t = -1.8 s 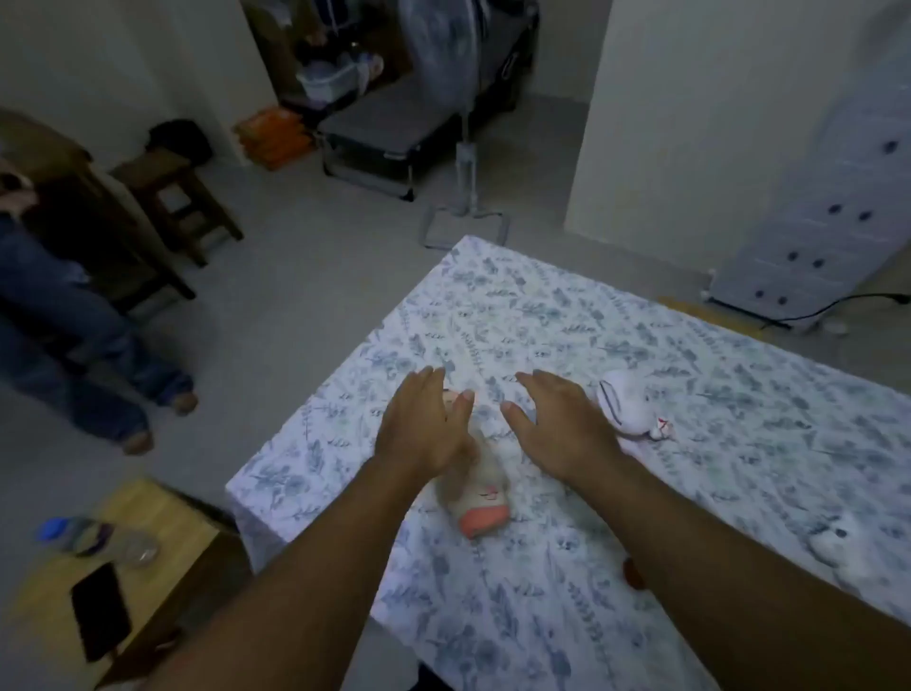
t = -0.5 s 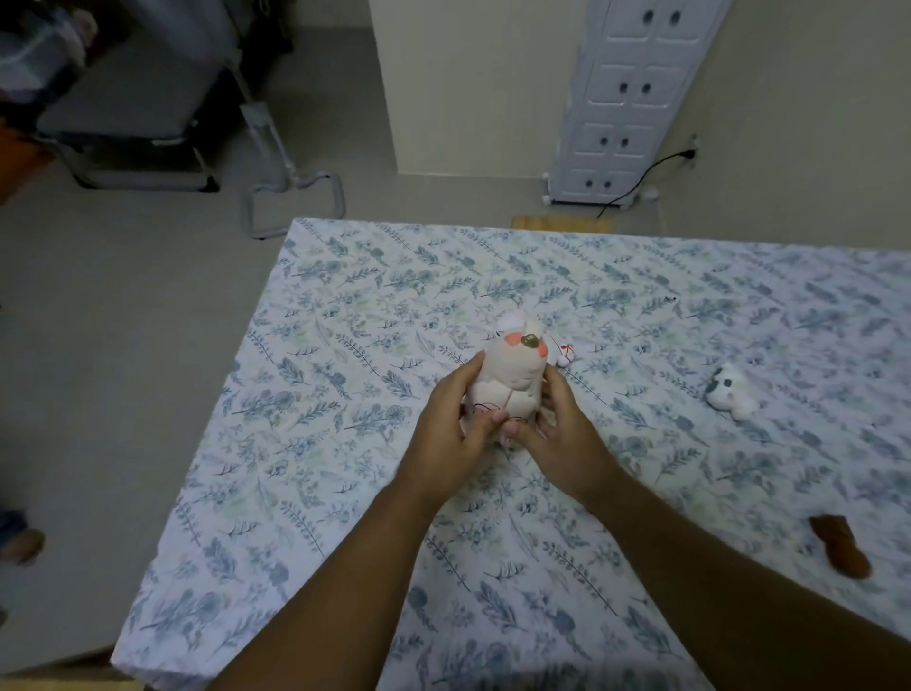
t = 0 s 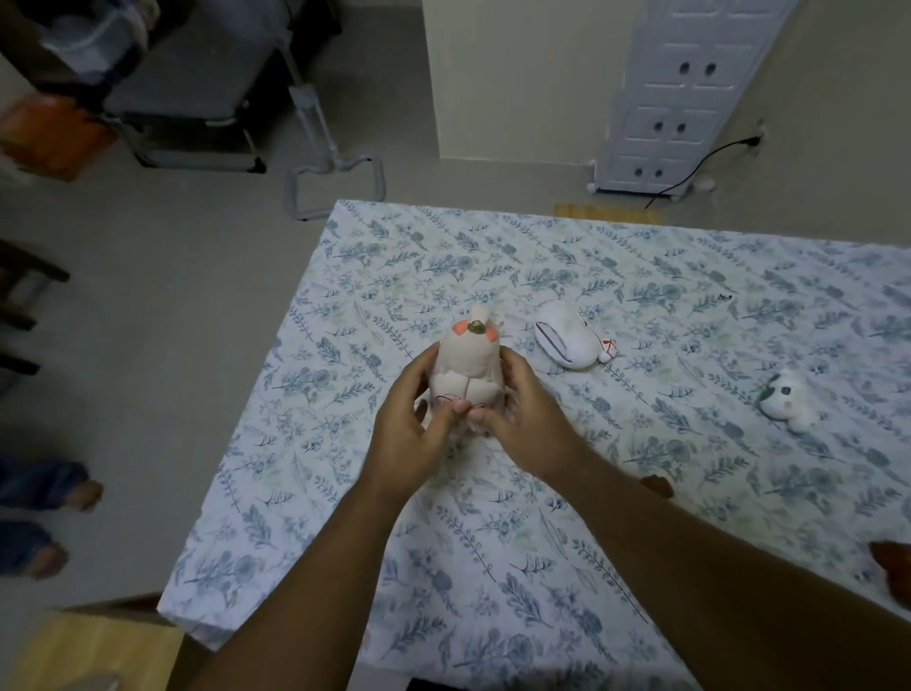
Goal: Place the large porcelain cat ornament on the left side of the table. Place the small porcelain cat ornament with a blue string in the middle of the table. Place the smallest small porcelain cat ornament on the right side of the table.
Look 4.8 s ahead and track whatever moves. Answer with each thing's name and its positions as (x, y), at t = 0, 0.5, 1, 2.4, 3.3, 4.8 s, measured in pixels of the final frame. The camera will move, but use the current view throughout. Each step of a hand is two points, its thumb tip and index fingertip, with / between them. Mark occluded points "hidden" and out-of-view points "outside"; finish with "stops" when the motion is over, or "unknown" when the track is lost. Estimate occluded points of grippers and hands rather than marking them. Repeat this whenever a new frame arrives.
left hand: (465, 397)/(450, 347) (467, 396)/(441, 352) (500, 432)/(459, 379) (569, 345)/(555, 317) (702, 434)/(675, 381) (798, 457)/(798, 418)
right hand: (476, 418)/(483, 353) (482, 421)/(484, 359) (547, 421)/(557, 371) (589, 355)/(592, 317) (725, 416)/(735, 379) (851, 457)/(855, 421)

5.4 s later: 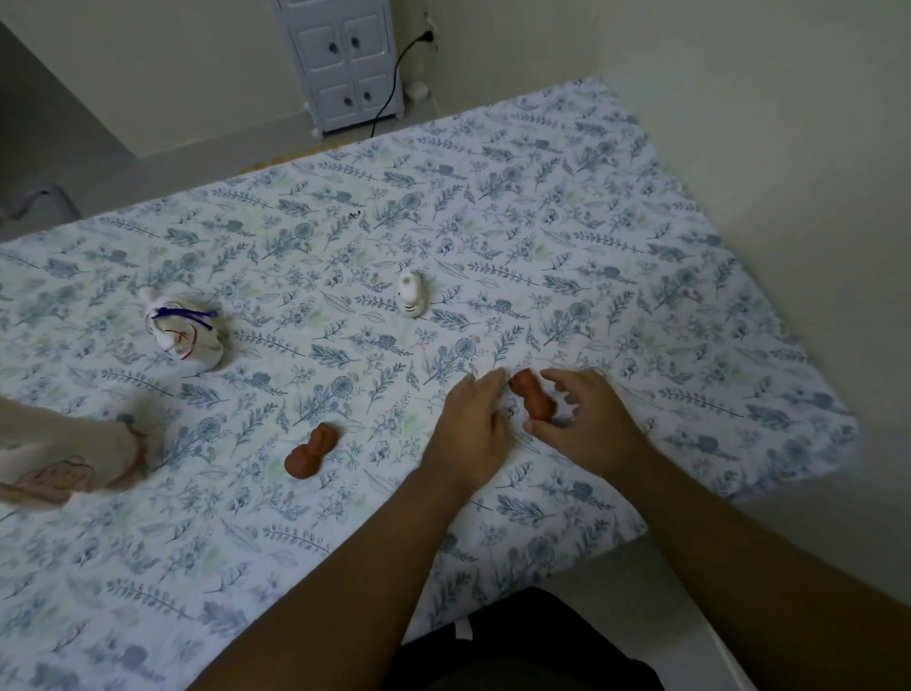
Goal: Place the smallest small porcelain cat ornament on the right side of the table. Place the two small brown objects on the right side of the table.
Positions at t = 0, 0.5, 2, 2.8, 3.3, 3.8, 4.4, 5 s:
small brown figurine: (310, 450) (310, 450) (392, 389) (457, 385) (463, 390) (463, 397) stops
small brown figurine: (532, 395) (500, 384) (447, 376) (502, 370) (508, 378) (501, 379) stops
left hand: (493, 411)/(499, 371) (445, 423)/(446, 379) (391, 402)/(388, 378) (459, 404)/(464, 365) (454, 410)/(468, 370) (438, 418)/(429, 372) (213, 394)/(177, 364) (193, 341)/(156, 315)
right hand: (526, 428)/(543, 375) (503, 401)/(502, 361) (450, 389)/(440, 361) (501, 387)/(495, 361) (507, 395)/(500, 374) (477, 397)/(487, 340) (354, 342)/(351, 300) (388, 308)/(384, 265)

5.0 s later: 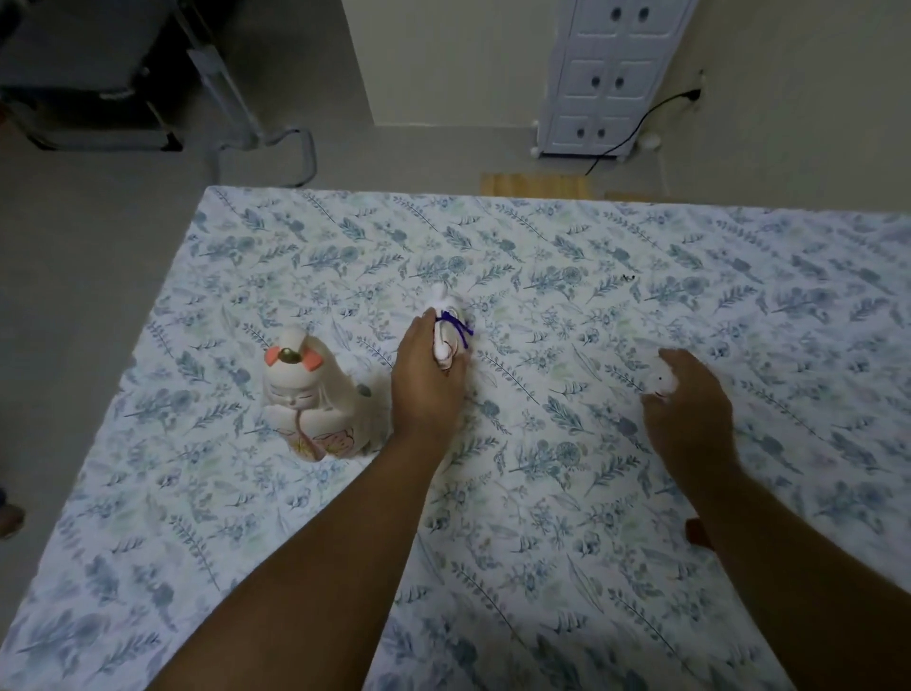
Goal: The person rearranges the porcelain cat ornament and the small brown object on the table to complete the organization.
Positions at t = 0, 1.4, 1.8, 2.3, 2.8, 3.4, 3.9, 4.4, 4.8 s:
small porcelain cat with blue string: (450, 332) (462, 419) stops
tiny white porcelain cat: (663, 380) hidden (528, 429) stops
small brown figurine: (696, 531) hidden (709, 528) (633, 445) (603, 424) (600, 430) (609, 432) stops
small brown figurine: (820, 570) (820, 570) (801, 559) (703, 472) (654, 436) (649, 439) stops
left hand: (462, 353)/(438, 315) (607, 500)/(579, 437) (742, 557)/(733, 517) (644, 466)/(654, 459) (608, 444)/(616, 437) (595, 450)/(613, 444) (610, 463)/(620, 456) (635, 495)/(599, 434) (466, 530)/(420, 454)
right hand: (655, 399)/(668, 354) (658, 487)/(662, 442) (770, 577)/(775, 514) (686, 476)/(680, 442) (644, 433)/(636, 418) (653, 448)/(642, 442) (643, 464)/(645, 412) (668, 490)/(676, 428) (522, 517)/(530, 430)

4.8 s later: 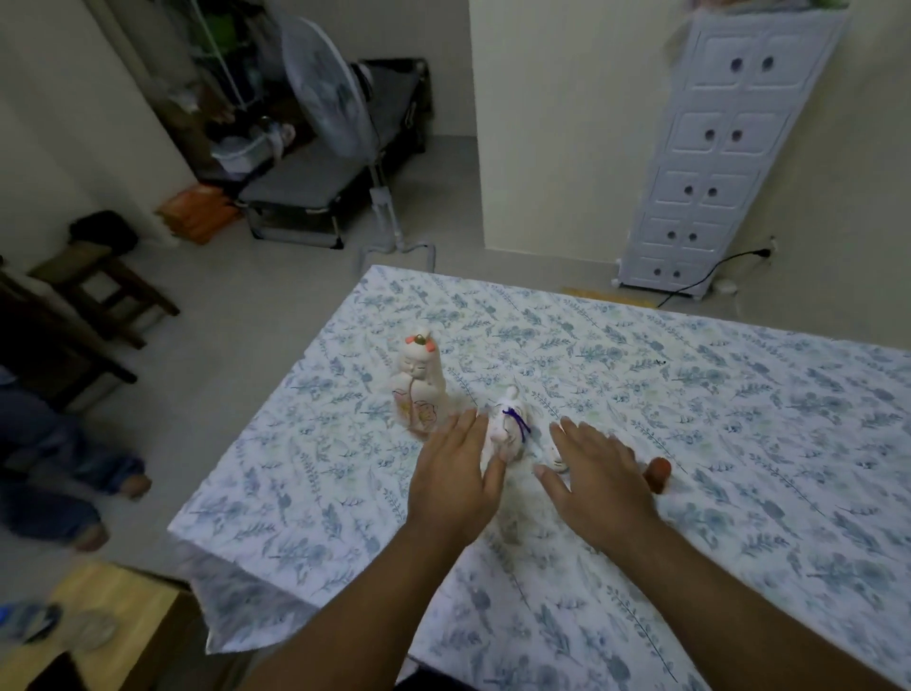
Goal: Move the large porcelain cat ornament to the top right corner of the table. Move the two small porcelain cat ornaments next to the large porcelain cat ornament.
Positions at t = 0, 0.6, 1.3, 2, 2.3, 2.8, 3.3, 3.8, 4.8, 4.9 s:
large cream porcelain ornament with orange ears: (420, 385) (424, 380) (529, 312) outside outside outside outside stops
small porcelain cat with blue string: (510, 429) (510, 429) (510, 429) (510, 429) (510, 429) (510, 429) (510, 429) (523, 423) outside outside
tiny white porcelain cat: (555, 459) (555, 459) (555, 459) hidden hidden hidden hidden (555, 447) outside outside
left hand: (502, 444)/(483, 406) (409, 384)/(400, 351) (520, 323)/(525, 284) outside outside outside (717, 375)/(698, 356) (538, 431)/(519, 384) outside outside
right hand: (539, 457)/(554, 414) (408, 405)/(428, 357) (512, 338)/(547, 287) outside outside outside (745, 419)/(769, 393) (542, 450)/(555, 406) outside outside

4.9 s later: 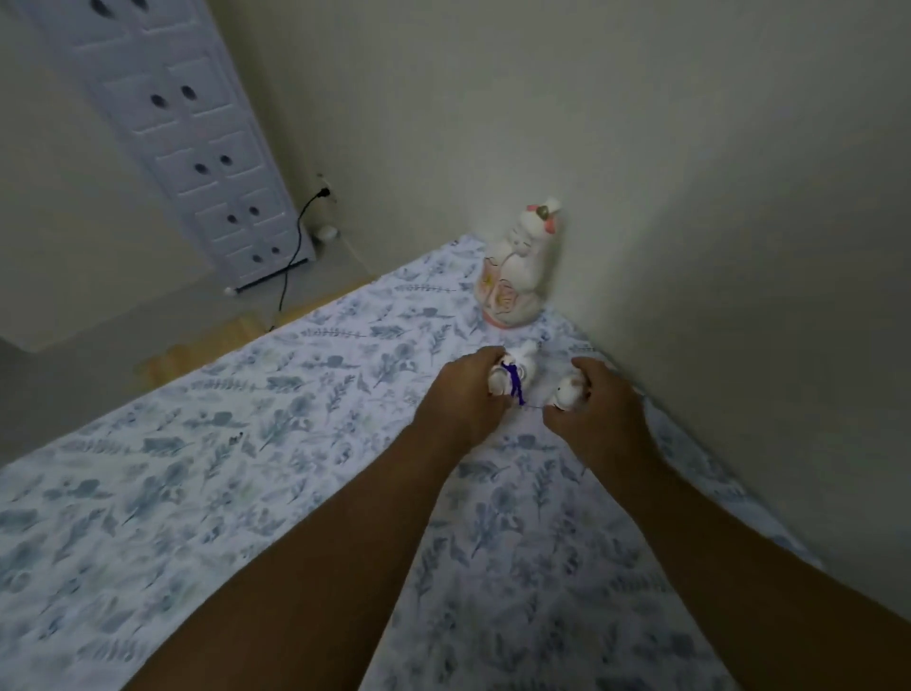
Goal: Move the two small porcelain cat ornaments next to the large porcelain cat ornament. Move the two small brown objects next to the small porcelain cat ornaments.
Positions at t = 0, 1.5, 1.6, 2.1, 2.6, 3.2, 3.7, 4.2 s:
small porcelain cat with blue string: (514, 373) (548, 350) stops
tiny white porcelain cat: (568, 392) (590, 397) stops
small brown figurine: (237, 659) (237, 659) (237, 659) (236, 660) (404, 526) (643, 441) stops
small brown figurine: (280, 627) (280, 627) (280, 627) (280, 627) (449, 517) (686, 469) (687, 483) (688, 485)
left hand: (510, 393)/(506, 359) (465, 451)/(435, 411) (411, 502)/(378, 458) (233, 688)/(230, 670) (413, 541)/(420, 527) (646, 459)/(654, 425) (646, 473)/(652, 438) (651, 467)/(650, 416)
right hand: (545, 411)/(573, 367) (510, 448)/(533, 402) (454, 492)/(469, 438) (287, 665)/(273, 583) (456, 530)/(459, 502) (670, 477)/(678, 467) (673, 487)/(681, 478) (670, 488)/(681, 474)

